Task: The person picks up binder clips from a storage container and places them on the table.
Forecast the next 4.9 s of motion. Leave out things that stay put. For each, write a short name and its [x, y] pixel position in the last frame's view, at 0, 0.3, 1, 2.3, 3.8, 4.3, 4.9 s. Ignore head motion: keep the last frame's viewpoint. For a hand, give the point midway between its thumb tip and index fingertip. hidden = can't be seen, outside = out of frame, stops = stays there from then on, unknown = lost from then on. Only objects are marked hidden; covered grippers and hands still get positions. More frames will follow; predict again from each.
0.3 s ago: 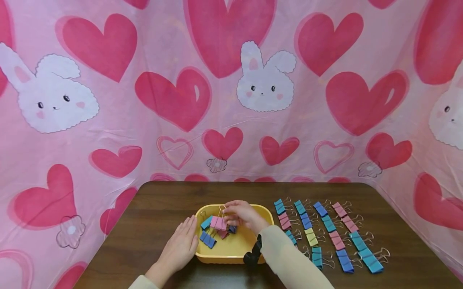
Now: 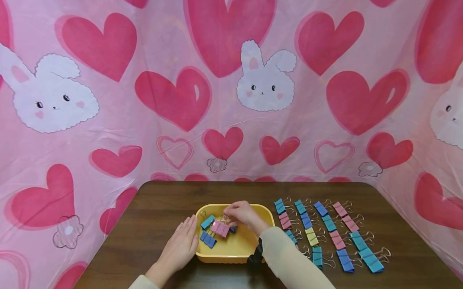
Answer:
pink binder clip: [220, 228] [224, 225] [246, 203] hidden [367, 216] stops
right hand: [223, 215] [228, 211] [255, 191] unknown

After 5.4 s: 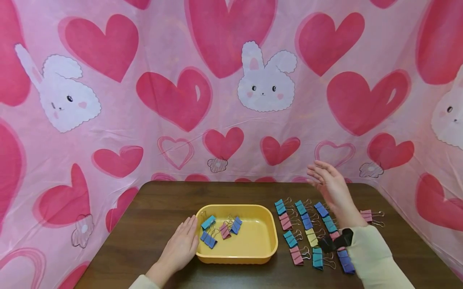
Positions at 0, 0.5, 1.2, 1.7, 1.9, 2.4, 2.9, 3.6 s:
blue binder clip: [208, 240] [208, 240] [208, 240] [208, 240] [208, 242] [208, 244] [216, 229] [259, 195]
right hand: [317, 165] [257, 183] [215, 219] [209, 231] [208, 235] [209, 239] [221, 221] [270, 191]

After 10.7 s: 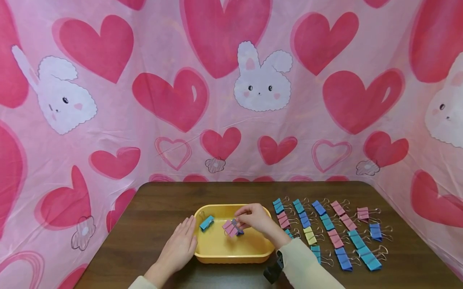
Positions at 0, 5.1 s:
pink binder clip: [231, 229] [382, 249]
right hand: [235, 220] [293, 182]

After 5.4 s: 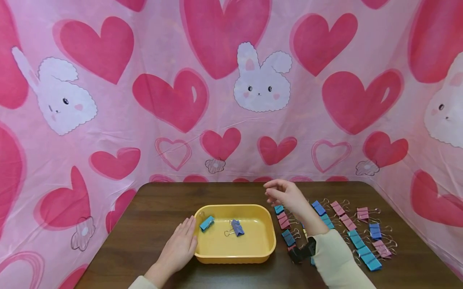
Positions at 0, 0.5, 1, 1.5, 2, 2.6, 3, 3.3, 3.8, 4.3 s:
blue binder clip: [237, 228] [237, 228] [237, 228] [238, 230] [239, 231] [242, 222] [244, 223] [245, 222] [278, 208] [335, 204]
right hand: [267, 190] [241, 202] [229, 217] [227, 225] [231, 226] [240, 216] [244, 216] [247, 214] [286, 204] [353, 200]

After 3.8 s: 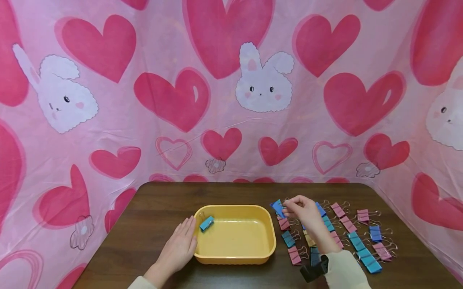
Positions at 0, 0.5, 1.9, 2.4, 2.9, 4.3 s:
blue binder clip: [279, 209] [335, 206] hidden [404, 241] stops
right hand: [287, 205] [354, 202] unknown

